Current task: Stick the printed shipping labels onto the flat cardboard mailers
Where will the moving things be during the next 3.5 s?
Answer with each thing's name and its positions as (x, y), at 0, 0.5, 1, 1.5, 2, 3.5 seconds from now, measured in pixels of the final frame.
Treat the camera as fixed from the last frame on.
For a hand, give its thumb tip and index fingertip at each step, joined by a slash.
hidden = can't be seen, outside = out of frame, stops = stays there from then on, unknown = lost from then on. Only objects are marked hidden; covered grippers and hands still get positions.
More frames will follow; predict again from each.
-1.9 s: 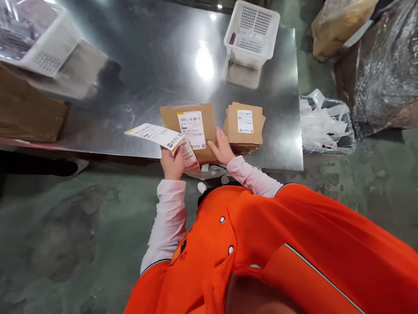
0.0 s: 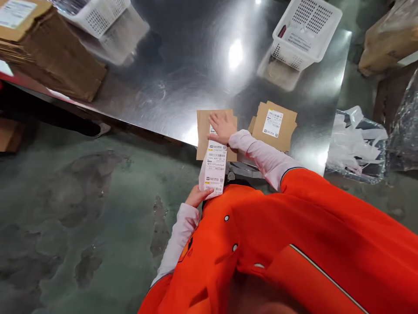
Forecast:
strip of shipping labels: (214, 170) (207, 128) (210, 114) (230, 162) (221, 157) (215, 133)
flat cardboard mailer: (216, 134) (223, 137) (282, 118) (277, 124) (277, 124) hidden
flat cardboard mailer: hidden hidden (217, 131) (217, 131) (217, 131) (274, 125)
left hand: (216, 190)/(214, 185) (208, 130)/(204, 130) (218, 139)/(212, 128) (225, 156)/(220, 158) (228, 163)/(224, 160) (219, 147)/(213, 143)
right hand: (208, 131)/(211, 112) (228, 142)/(234, 128) (273, 125)/(287, 114) (222, 161)/(223, 154) (215, 119)/(217, 117) (257, 140)/(267, 126)

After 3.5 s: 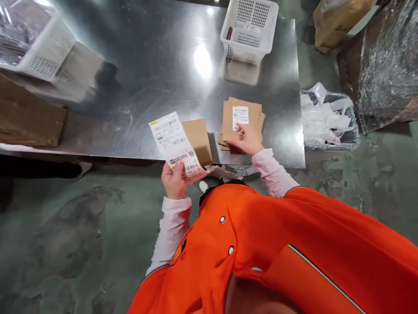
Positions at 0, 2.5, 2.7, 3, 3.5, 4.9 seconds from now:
strip of shipping labels: (176, 147) hidden (151, 132) (190, 156) (191, 172) (162, 139)
flat cardboard mailer: (197, 141) (189, 132) (229, 107) (240, 120) stops
right hand: (226, 141)/(233, 125) (205, 144)/(210, 133) (241, 121)/(244, 114) (198, 160)/(198, 148) (186, 161)/(187, 160) (201, 144)/(208, 132)

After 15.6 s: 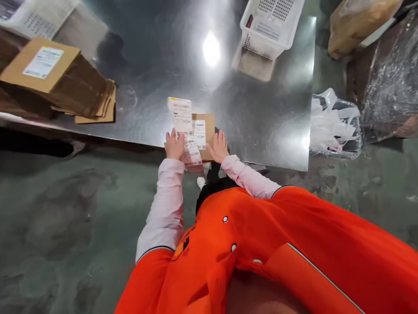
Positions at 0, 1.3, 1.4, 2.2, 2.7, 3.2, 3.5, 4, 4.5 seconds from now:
strip of shipping labels: (184, 129) (199, 162) (197, 158) (162, 144) (186, 137) (203, 149) (203, 161) (202, 164) (197, 156)
flat cardboard mailer: (199, 136) (239, 132) stops
flat cardboard mailer: hidden (192, 137) (192, 137) (199, 134) (204, 125) (252, 124) stops
left hand: (184, 130)/(182, 128) (205, 169)/(202, 165) (202, 173)/(202, 167) (156, 148)/(159, 143) (193, 143)/(190, 140) (201, 172)/(197, 162) (199, 157)/(196, 159) (206, 164)/(201, 160) (198, 178)/(198, 173)
right hand: (206, 145)/(214, 134) (194, 140)/(196, 139) (193, 124)/(195, 123) (192, 147)/(185, 135) (215, 131)/(223, 123) (207, 164)/(201, 154) (197, 165)/(199, 157) (199, 145)/(200, 145) (198, 115)/(204, 103)

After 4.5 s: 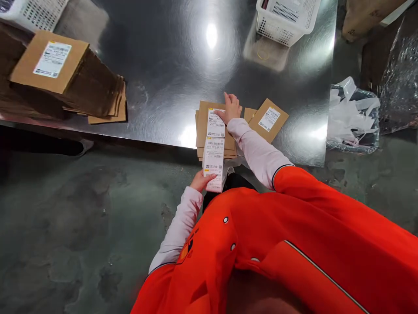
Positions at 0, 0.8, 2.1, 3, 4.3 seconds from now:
strip of shipping labels: (214, 155) (205, 152) (220, 154) (210, 153) (227, 161)
flat cardboard mailer: (215, 127) (261, 112) (273, 120) hidden hidden
flat cardboard mailer: hidden (217, 132) (217, 132) (260, 111) (271, 120)
left hand: (219, 178)/(216, 173) (203, 158)/(200, 155) (231, 177)/(226, 173) (219, 165)/(214, 160) (235, 166)/(228, 162)
right hand: (214, 112)/(220, 99) (271, 114)/(276, 113) (212, 115)/(214, 105) (271, 113)/(274, 113) (220, 142)/(222, 141)

